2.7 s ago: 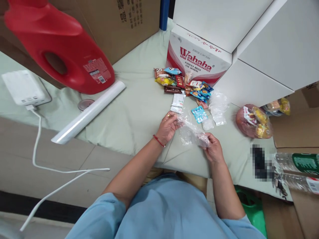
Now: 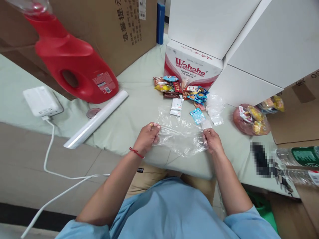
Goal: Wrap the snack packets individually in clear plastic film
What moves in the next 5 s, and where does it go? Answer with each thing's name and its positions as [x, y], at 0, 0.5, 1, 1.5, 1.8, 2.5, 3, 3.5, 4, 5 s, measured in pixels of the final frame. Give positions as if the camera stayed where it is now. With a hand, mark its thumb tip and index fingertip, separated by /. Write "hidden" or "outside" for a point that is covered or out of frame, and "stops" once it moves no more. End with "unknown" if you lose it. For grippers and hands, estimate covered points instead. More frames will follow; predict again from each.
clear plastic film sheet: [180, 136] [181, 133] [179, 135] [184, 136] [182, 136] [181, 148] [181, 148] [181, 148] [181, 148] [177, 146]
yellow snack packet: [164, 88] [164, 88] [164, 88] [164, 88] [164, 88] [161, 87] [177, 137] [178, 138] [180, 135] [180, 141]
left hand: [164, 126]/[158, 128] [164, 129]/[148, 114] [157, 124]/[156, 125] [169, 128]/[170, 131] [165, 128]/[166, 127] [165, 147]/[165, 133] [164, 146]/[164, 128] [161, 147]/[161, 130] [161, 146]/[164, 134] [159, 163]/[164, 157]
right hand: [202, 128]/[205, 133] [200, 127]/[204, 131] [200, 128]/[203, 132] [205, 135]/[203, 133] [176, 176]/[168, 166] [166, 89]/[163, 83] [191, 144]/[182, 140] [184, 142]/[179, 134] [183, 130]/[183, 128] [194, 173]/[192, 165]

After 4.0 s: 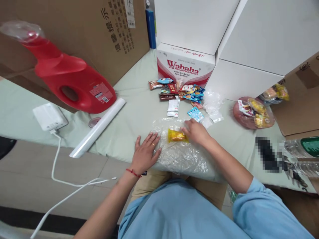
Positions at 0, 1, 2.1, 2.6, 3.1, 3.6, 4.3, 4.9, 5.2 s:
clear plastic film sheet: [180, 149] [177, 146] [170, 134] [167, 140] [171, 142] [175, 140] [175, 139] [164, 138] [186, 131]
yellow snack packet: [177, 135] [178, 142] [175, 142] [174, 142] [173, 142] [174, 139] [172, 139] [165, 138] [186, 132]
left hand: [160, 148]/[162, 136] [158, 165]/[164, 159] [171, 150]/[178, 141] [170, 145]/[174, 139] [142, 130]/[150, 130] [164, 143]/[163, 144] [176, 148]/[180, 142] [156, 150]/[159, 148] [155, 145]/[157, 143]
right hand: [180, 130]/[181, 128] [194, 173]/[192, 165] [179, 125]/[177, 117] [178, 142]/[173, 141] [178, 148]/[170, 147] [175, 147]/[169, 149] [184, 137]/[186, 138] [164, 141]/[167, 136] [194, 136]/[190, 126]

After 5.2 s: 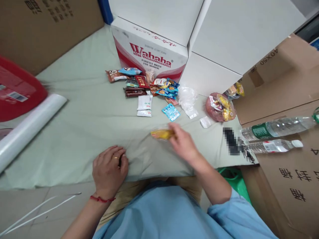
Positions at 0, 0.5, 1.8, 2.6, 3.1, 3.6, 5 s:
clear plastic film sheet: [162, 133] [225, 104] [222, 100] stops
yellow snack packet: [162, 134] [225, 104] [222, 100] stops
clear plastic film sheet: [206, 122] [206, 122] [206, 122] [194, 124] [184, 126] [167, 120] [170, 112]
left hand: [124, 156]/[127, 152] [125, 156]/[128, 152] [125, 156]/[128, 152] [133, 148]/[137, 144] [162, 121]/[162, 122] [161, 120]/[159, 123] [158, 118]/[156, 119]
right hand: [171, 138]/[166, 127] [230, 103]/[231, 101] [215, 117]/[217, 114] [198, 122]/[198, 123] [186, 122]/[187, 123] [173, 122]/[172, 122] [184, 117]/[185, 117]

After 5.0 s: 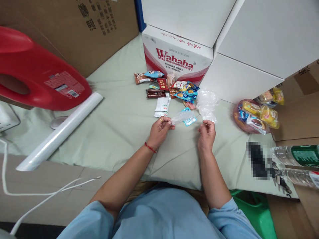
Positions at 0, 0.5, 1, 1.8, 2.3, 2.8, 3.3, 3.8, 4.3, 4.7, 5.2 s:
clear plastic film sheet: [184, 118] [183, 127] [178, 117] [177, 125] [179, 125] [185, 123] [184, 122] [174, 122] [173, 131] [171, 144] [157, 152]
left hand: [173, 121]/[171, 122] [184, 135]/[181, 128] [166, 117]/[164, 119] [167, 120]/[164, 119] [157, 112]/[168, 114] [159, 113]/[155, 111] [165, 120]/[159, 108] [166, 119]/[164, 113] [161, 114]/[159, 117] [161, 119]/[159, 121] [137, 144]/[136, 141]
right hand: [200, 123]/[201, 123] [184, 128]/[186, 129] [192, 126]/[194, 127] [196, 131]/[196, 131] [203, 128]/[204, 129] [216, 128]/[216, 127] [222, 122]/[225, 119] [173, 110]/[172, 109] [188, 144]/[182, 141] [204, 160]/[200, 154] [179, 141]/[179, 142]

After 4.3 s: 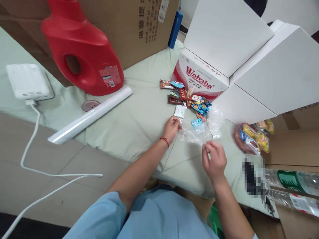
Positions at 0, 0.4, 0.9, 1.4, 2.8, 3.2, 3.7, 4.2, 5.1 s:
clear plastic film sheet: [194, 135] [189, 146] [174, 150] [183, 150] [181, 149] [181, 151] [180, 154] stops
light blue snack packet: [177, 84] [177, 84] [177, 84] [177, 84] [177, 84] [177, 84] [176, 85] [189, 117] [180, 142]
left hand: [182, 119]/[179, 121] [184, 124]/[181, 125] [161, 140]/[159, 138] [181, 137]/[180, 141] [167, 130]/[167, 130] [164, 140]/[168, 130] stops
right hand: [204, 149]/[202, 145] [213, 166]/[209, 160] [193, 145]/[192, 146] [198, 150]/[197, 151] [201, 133]/[200, 137] [211, 138]/[209, 139] [179, 86]/[179, 80] [193, 113]/[192, 117] [185, 148]/[182, 136]

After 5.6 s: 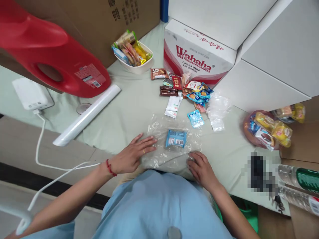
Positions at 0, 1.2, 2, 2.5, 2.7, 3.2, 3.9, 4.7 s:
clear plastic film sheet: [172, 145] [182, 137] [174, 135] [181, 140] [181, 138] [170, 136] [264, 123] [261, 124]
light blue snack packet: [176, 138] [178, 138] [174, 135] [179, 138] [179, 137] [170, 136] [264, 123] [261, 124]
bunch of assorted snack packets: [131, 50] [131, 50] [131, 50] [131, 50] [131, 50] [131, 50] [131, 50] [126, 44]
left hand: [138, 157]/[158, 149] [179, 151]/[178, 133] [168, 132]/[170, 132] [176, 147]/[180, 143] [177, 147]/[182, 143] [147, 151]/[154, 145] [155, 145]/[160, 141] [138, 75]/[134, 67]
right hand: [190, 167]/[185, 163] [182, 125]/[181, 126] [177, 146]/[169, 145] [192, 149]/[193, 145] [188, 141]/[190, 143] [160, 141]/[167, 132] [273, 118]/[268, 121] [238, 144]/[237, 142]

